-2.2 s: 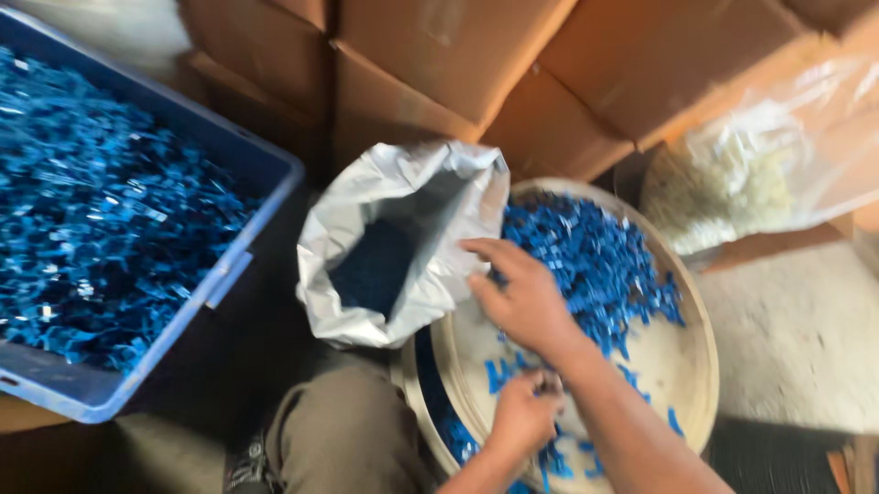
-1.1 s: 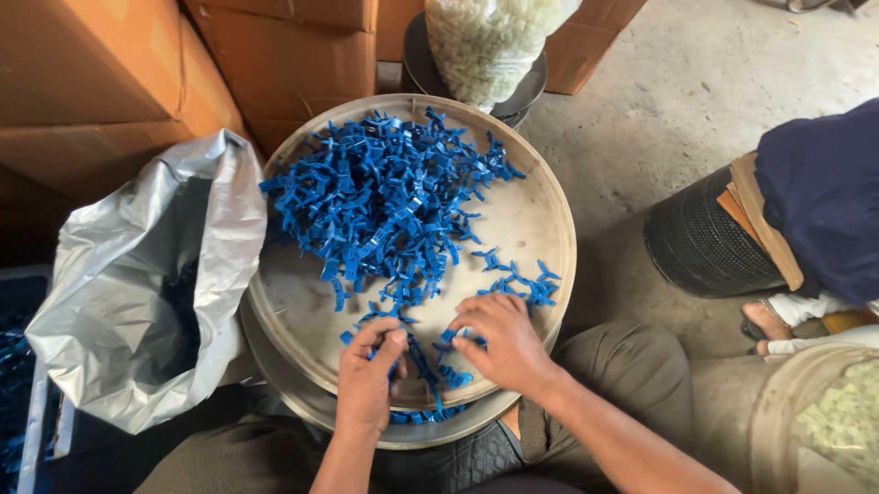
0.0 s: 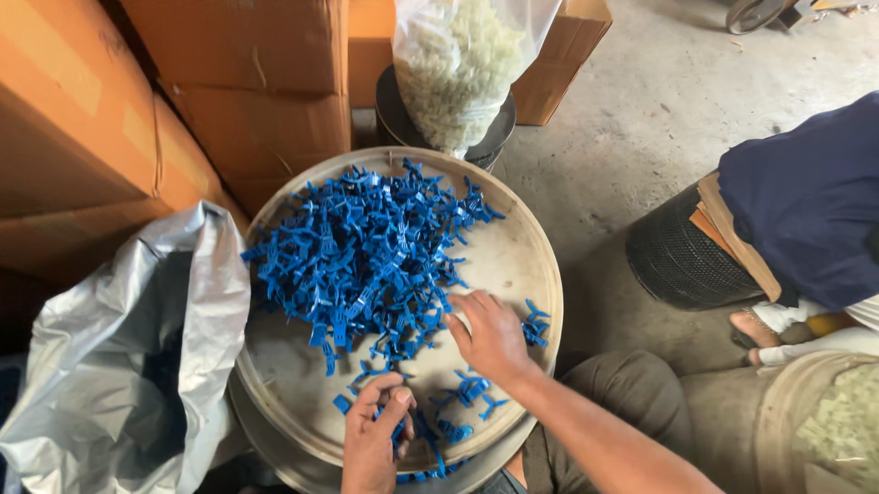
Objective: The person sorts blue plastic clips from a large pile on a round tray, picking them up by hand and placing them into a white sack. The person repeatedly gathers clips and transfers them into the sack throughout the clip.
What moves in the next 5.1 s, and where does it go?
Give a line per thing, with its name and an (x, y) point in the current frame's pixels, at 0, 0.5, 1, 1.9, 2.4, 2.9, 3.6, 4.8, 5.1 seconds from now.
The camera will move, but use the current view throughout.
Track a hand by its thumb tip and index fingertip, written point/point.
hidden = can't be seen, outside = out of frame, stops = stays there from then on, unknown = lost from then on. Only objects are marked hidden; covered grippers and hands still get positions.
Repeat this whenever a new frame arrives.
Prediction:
handful of blue plastic clips: (396, 425) (390, 405) (427, 410) (352, 413) (392, 427) (406, 430) (14, 405) hidden hidden
small bunch of blue plastic clips: hidden hidden hidden hidden hidden hidden (426, 409) (402, 408) (406, 421)
left hand: (403, 393)/(402, 379) (408, 391)/(403, 381) (432, 414)/(429, 421) (337, 380)/(334, 381) (398, 391)/(401, 390) (406, 397)/(409, 405) outside (378, 384)/(392, 386) (388, 383)/(395, 406)
right hand: (448, 321)/(449, 302) (437, 407)/(436, 392) (445, 394)/(433, 378) (484, 377)/(474, 359) (447, 371)/(439, 359) (468, 384)/(461, 381) (423, 434)/(426, 398) (425, 421)/(422, 402) (418, 447)/(419, 424)

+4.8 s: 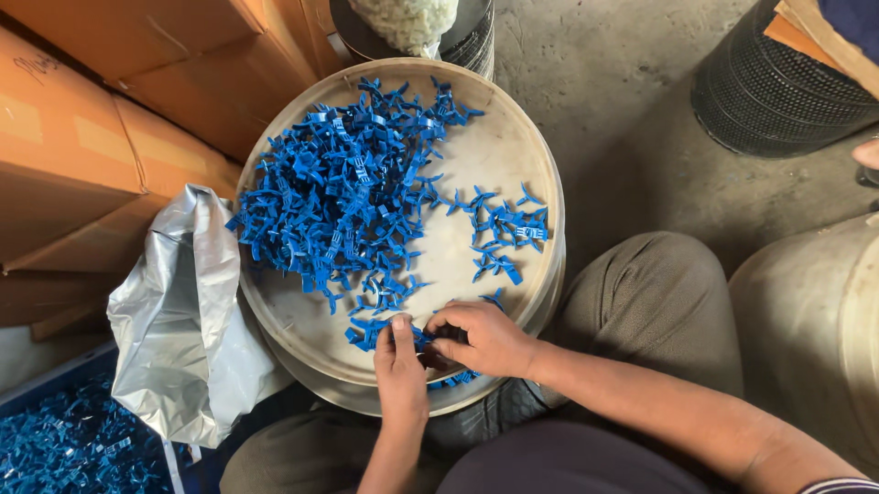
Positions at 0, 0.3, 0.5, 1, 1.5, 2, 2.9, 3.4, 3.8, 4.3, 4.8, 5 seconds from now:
small bunch of blue plastic clips: (420, 339) (425, 350) (423, 357) (426, 350) (438, 330) (424, 347) (433, 335) (460, 326) (467, 314) (469, 321) (466, 337) (465, 342)
left hand: (398, 321)/(415, 320) (406, 319)/(419, 338) (408, 320)/(417, 340) (410, 315)/(415, 335) (437, 326)/(434, 346) (407, 314)/(420, 339) (404, 325)/(418, 328) (441, 338)/(453, 335) (460, 337)/(459, 331) (450, 330)/(454, 338) (449, 330)/(465, 328) (445, 329)/(464, 340)
right hand: (437, 348)/(432, 332) (434, 371)/(435, 352) (436, 375)/(439, 360) (436, 364)/(429, 343) (435, 318)/(434, 301) (428, 365)/(434, 359) (445, 340)/(450, 334) (461, 323)/(455, 297) (475, 301)/(478, 292) (470, 314)/(462, 298) (463, 352)/(451, 309) (465, 358)/(447, 306)

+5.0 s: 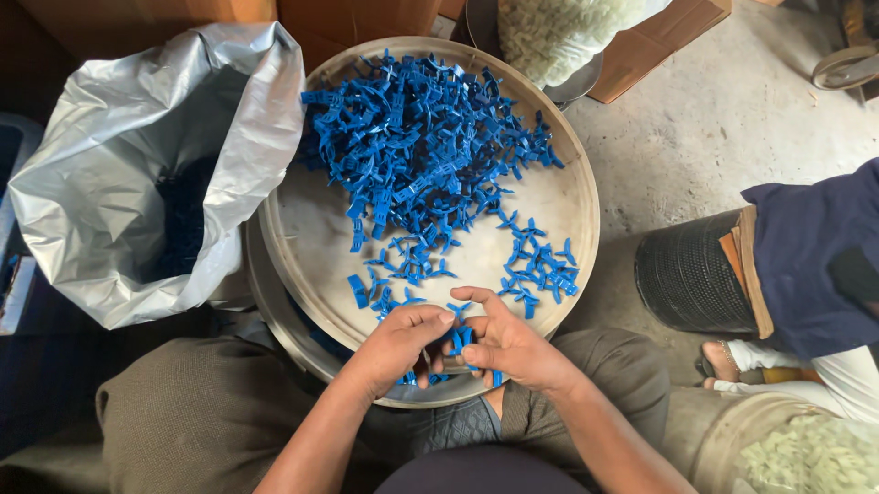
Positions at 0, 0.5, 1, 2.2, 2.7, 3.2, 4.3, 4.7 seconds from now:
small bunch of blue plastic clips: (461, 338) (459, 339) (518, 290) hidden hidden hidden hidden hidden
left hand: (446, 316)/(454, 335) (414, 284)/(417, 305) (143, 186)/(143, 180) (271, 214)/(259, 208) (314, 194)/(329, 210) (430, 269)/(429, 280) (343, 226)/(351, 230) (407, 268)/(403, 272)
right hand: (469, 353)/(456, 296) (463, 344)/(468, 323) (527, 277)/(517, 269) (428, 321)/(424, 309) (437, 341)/(427, 320) (428, 292)/(428, 285) (493, 278)/(494, 269) (461, 272)/(469, 262)

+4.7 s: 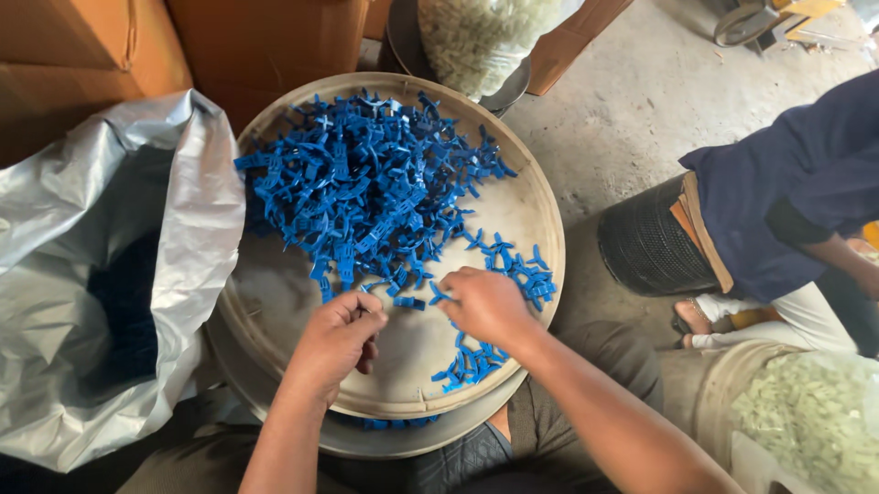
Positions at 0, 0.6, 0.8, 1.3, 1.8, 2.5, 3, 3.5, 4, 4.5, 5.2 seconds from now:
bunch of blue plastic clips: hidden hidden hidden hidden hidden hidden hidden (413, 294) (382, 334) (368, 324) (405, 318)
left hand: (384, 315)/(381, 319) (430, 353)/(420, 354) (429, 349)/(420, 358) (387, 303)/(391, 307) (401, 306)/(398, 317) (413, 312)/(413, 322) (376, 308)/(378, 319) (416, 309)/(405, 328) (396, 326)/(390, 334) (370, 302)/(372, 309) (429, 338)/(424, 318)
right hand: (439, 303)/(444, 291) (419, 336)/(431, 342) (430, 328)/(436, 333) (490, 264)/(489, 245) (466, 280)/(462, 272) (434, 331)/(438, 318) (435, 293)/(448, 278) (434, 310)/(439, 296) (409, 353)/(406, 309) (438, 270)/(453, 261) (427, 319)/(442, 312)

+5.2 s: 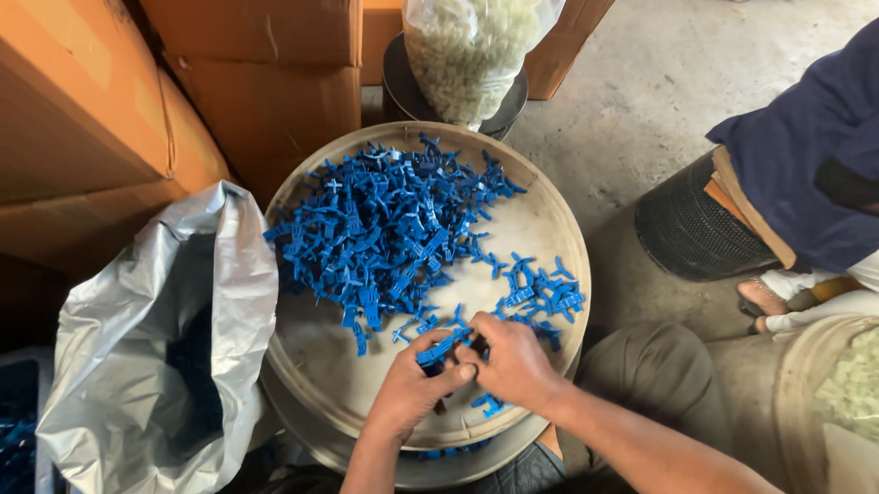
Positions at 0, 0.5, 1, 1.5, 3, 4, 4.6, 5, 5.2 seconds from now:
bunch of blue plastic clips: (439, 351) (437, 350) (447, 357) (438, 369) (449, 354) hidden (440, 358) (428, 359) (430, 363)
left hand: (465, 368)/(459, 348) (442, 345)/(442, 351) (452, 364)/(441, 369) (411, 327)/(436, 348) (452, 357)/(445, 364) (431, 346)/(427, 363) (457, 360)/(445, 340) (437, 356)/(441, 361) (423, 357)/(437, 363)
right hand: (459, 350)/(474, 341) (478, 321)/(465, 335) (458, 364)/(470, 360) (453, 348)/(447, 336) (460, 361)/(458, 346) (472, 252)/(467, 218) (470, 356)/(468, 339) (452, 384)/(436, 337) (445, 379)/(443, 367)

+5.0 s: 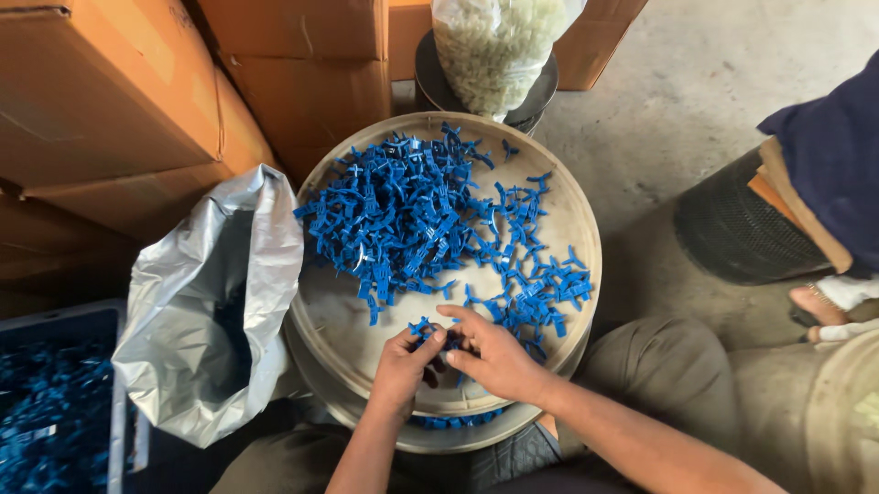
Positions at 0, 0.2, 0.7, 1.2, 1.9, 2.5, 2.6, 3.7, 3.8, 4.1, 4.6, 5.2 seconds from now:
bunch of blue plastic clips: (431, 336) (432, 340) hidden hidden hidden (439, 353) (442, 352) (432, 363) (431, 363) (429, 366) hidden hidden
left hand: (440, 334)/(445, 339) (426, 334)/(439, 341) (389, 263)/(398, 272) (391, 194)/(401, 210) (468, 365)/(471, 370) (456, 354)/(455, 346) (455, 351)/(457, 346) (449, 359)/(454, 360) (437, 355)/(443, 356) (429, 348)/(437, 340) unknown
right hand: (450, 359)/(439, 316) (444, 354)/(445, 344) (446, 331)/(459, 327) unknown

